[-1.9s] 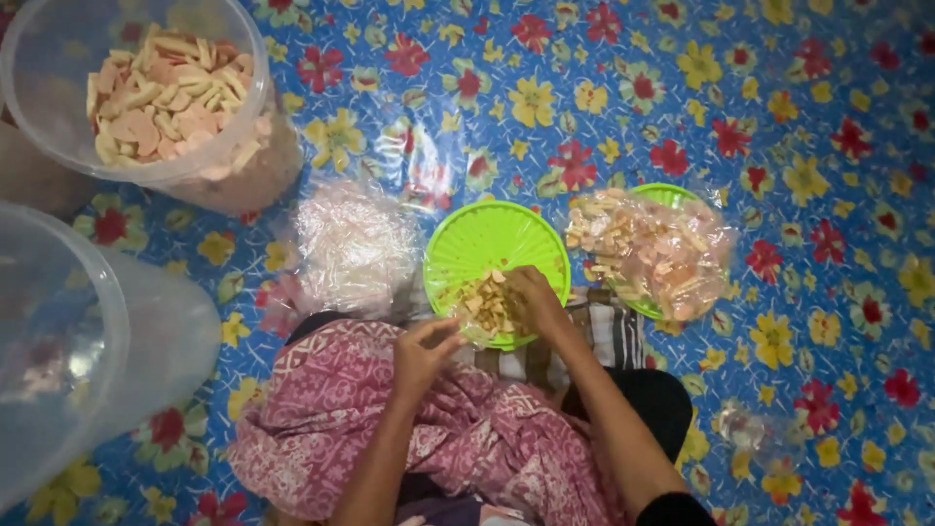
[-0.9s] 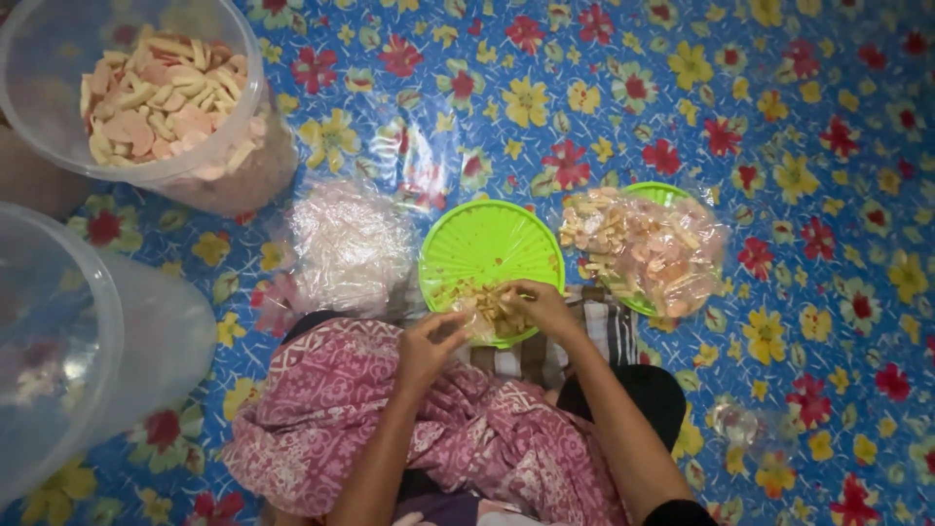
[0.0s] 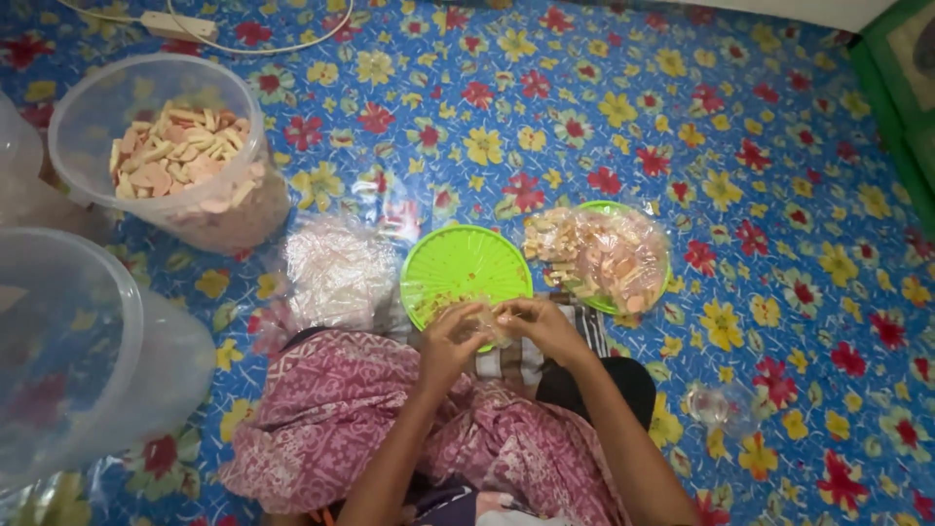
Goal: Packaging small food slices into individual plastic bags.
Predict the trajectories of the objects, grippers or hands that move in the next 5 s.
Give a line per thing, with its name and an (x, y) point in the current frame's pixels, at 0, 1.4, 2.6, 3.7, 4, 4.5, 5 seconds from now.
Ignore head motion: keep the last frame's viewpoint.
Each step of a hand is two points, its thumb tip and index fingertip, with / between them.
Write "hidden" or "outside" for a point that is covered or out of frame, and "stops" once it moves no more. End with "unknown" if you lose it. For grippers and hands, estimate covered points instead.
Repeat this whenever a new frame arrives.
small clear plastic bag with food slices: (486, 321) (466, 310) (456, 317) (457, 307) (463, 313) (465, 318) (455, 316)
left hand: (494, 339)/(482, 306) (468, 320)/(455, 289) (446, 332)/(435, 304) (454, 329)/(444, 305) (464, 331)/(454, 304) (473, 337)/(457, 304) (473, 334)/(443, 288)
right hand: (499, 322)/(499, 312) (475, 306)/(473, 303) (495, 329)/(494, 306) (472, 299)/(474, 283) (471, 319)/(469, 299) (491, 319)/(473, 293) (472, 323)/(473, 302)

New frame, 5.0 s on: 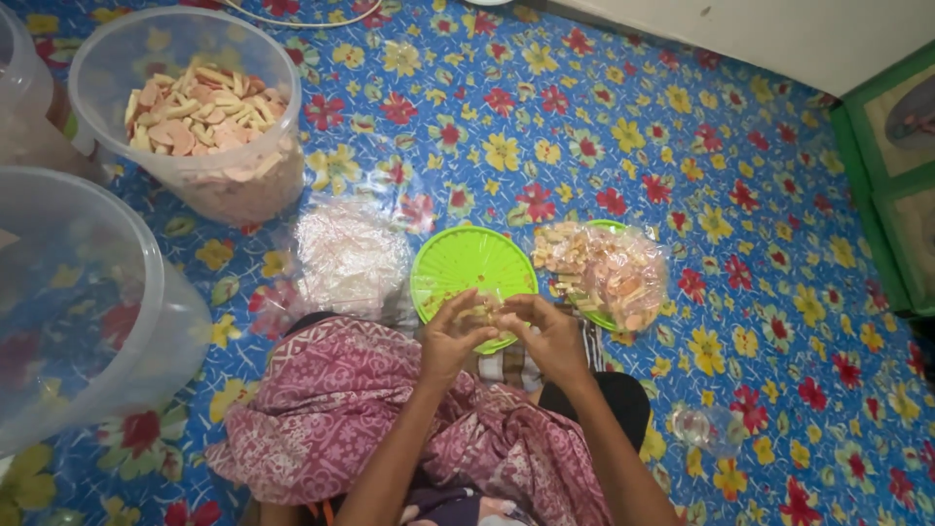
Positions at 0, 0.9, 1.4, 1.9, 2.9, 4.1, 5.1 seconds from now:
small clear plastic bag with food slices: (485, 316) (500, 310) (505, 311) (504, 324) (514, 347) (398, 299) (484, 315)
left hand: (499, 335)/(472, 286) (488, 300)/(485, 293) (496, 305)/(492, 298) (495, 313)/(492, 311) (496, 331)/(502, 335) (382, 294)/(384, 283) (470, 313)/(469, 282)
right hand: (504, 324)/(506, 303) (532, 305)/(531, 288) (532, 303)/(532, 300) (518, 326)/(523, 316) (535, 352)/(538, 351) (441, 294)/(443, 283) (501, 304)/(501, 312)

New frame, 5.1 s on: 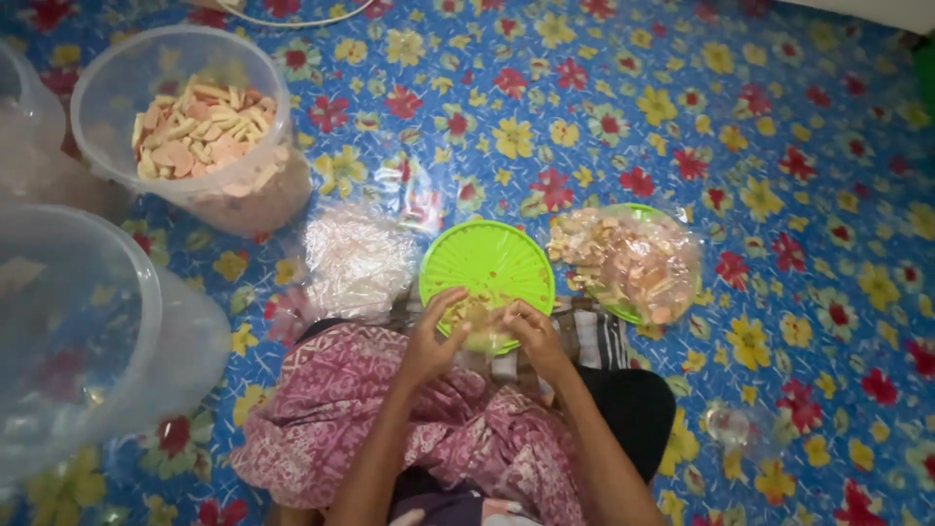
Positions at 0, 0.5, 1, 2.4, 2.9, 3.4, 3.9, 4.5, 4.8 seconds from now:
small clear plastic bag with food slices: (485, 329) (521, 331) (498, 337) (501, 330) (500, 352) (498, 366) (478, 366) (446, 313) (452, 315)
left hand: (469, 328)/(468, 295) (506, 337)/(503, 331) (477, 324)/(464, 324) (493, 337)/(486, 338) (476, 358)/(476, 344) (493, 378)/(486, 350) (472, 362)/(468, 348) (436, 325)/(430, 317) (442, 329)/(436, 321)
right hand: (503, 315)/(504, 324) (558, 318)/(554, 313) (514, 349)/(514, 340) (517, 344)/(504, 343) (527, 363)/(523, 357) (516, 373)/(498, 365) (488, 361)/(475, 351) (472, 316)/(473, 294) (464, 319)/(458, 307)

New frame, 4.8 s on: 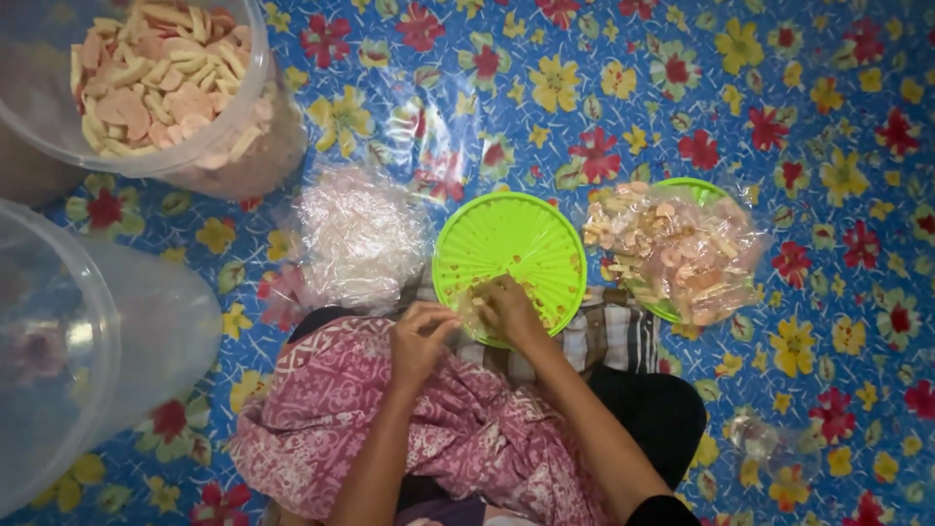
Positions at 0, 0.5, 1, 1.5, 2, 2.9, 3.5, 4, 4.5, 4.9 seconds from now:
small clear plastic bag with food slices: (470, 313) (488, 314) (527, 335) (550, 364) (539, 354) (521, 331) (524, 346) (534, 379) (532, 389) (531, 373)
left hand: (458, 328)/(452, 319) (466, 327)/(462, 317) (520, 348)/(514, 325) (559, 388)/(548, 338) (559, 373)/(538, 313) (513, 309)/(510, 304) (506, 317)/(506, 315) (524, 358)/(520, 351) (519, 364)/(521, 369) (509, 345)/(515, 357)
right hand: (483, 310)/(476, 295) (510, 306)/(516, 285) (538, 344)/(544, 316) (566, 374)/(570, 341) (560, 359)/(563, 344) (555, 329)/(534, 320) (553, 344)/(555, 341) (560, 374)/(562, 364) (555, 389)/(555, 385) (560, 379)/(558, 375)

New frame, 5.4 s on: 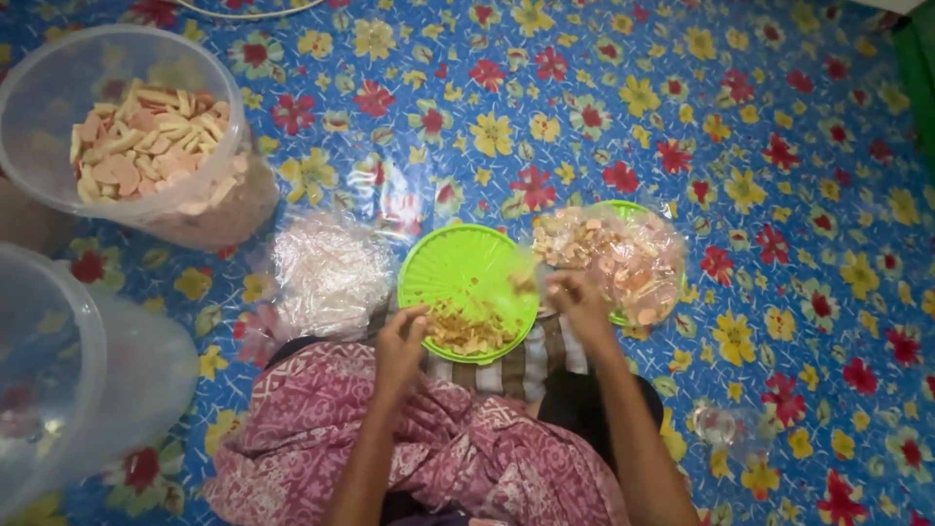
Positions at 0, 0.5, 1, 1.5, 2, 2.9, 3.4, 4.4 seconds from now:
small clear plastic bag: hidden hidden hidden hidden (316, 304) (357, 313) (397, 338) (408, 322)
left hand: (424, 325)/(430, 309) (406, 325)/(411, 312) (300, 327)/(298, 311) (343, 329)/(342, 324) (334, 322)/(334, 324) (393, 328)/(397, 325) (388, 340)/(386, 329) (279, 317)/(283, 314)
right hand: (551, 290)/(546, 280) (616, 278)/(630, 265) (537, 323)/(541, 309) (512, 352)/(514, 334) (524, 363)/(524, 345) (468, 354)/(465, 342) (418, 334)/(420, 330) (426, 345)/(431, 343)

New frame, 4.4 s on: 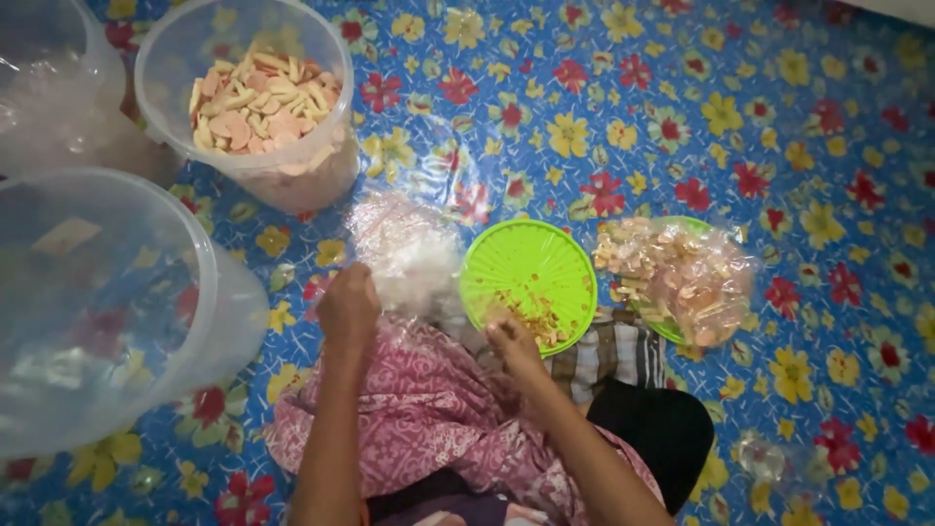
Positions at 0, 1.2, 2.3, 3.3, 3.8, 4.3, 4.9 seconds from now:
small clear plastic bag: (475, 304) (515, 336) (544, 309) (569, 361) (556, 374) (558, 345) (552, 336)
left hand: (365, 279)/(368, 276) (494, 323)/(494, 302) (519, 333)/(500, 285) (557, 371)/(561, 360) (563, 371)/(557, 366) (545, 346)/(540, 343) (528, 338)/(533, 329)
right hand: (491, 329)/(493, 327) (539, 332)/(538, 334) (602, 316)/(603, 324) (584, 362)/(583, 350) (553, 377)/(556, 370) (572, 355)/(570, 353) (580, 353)/(568, 349)

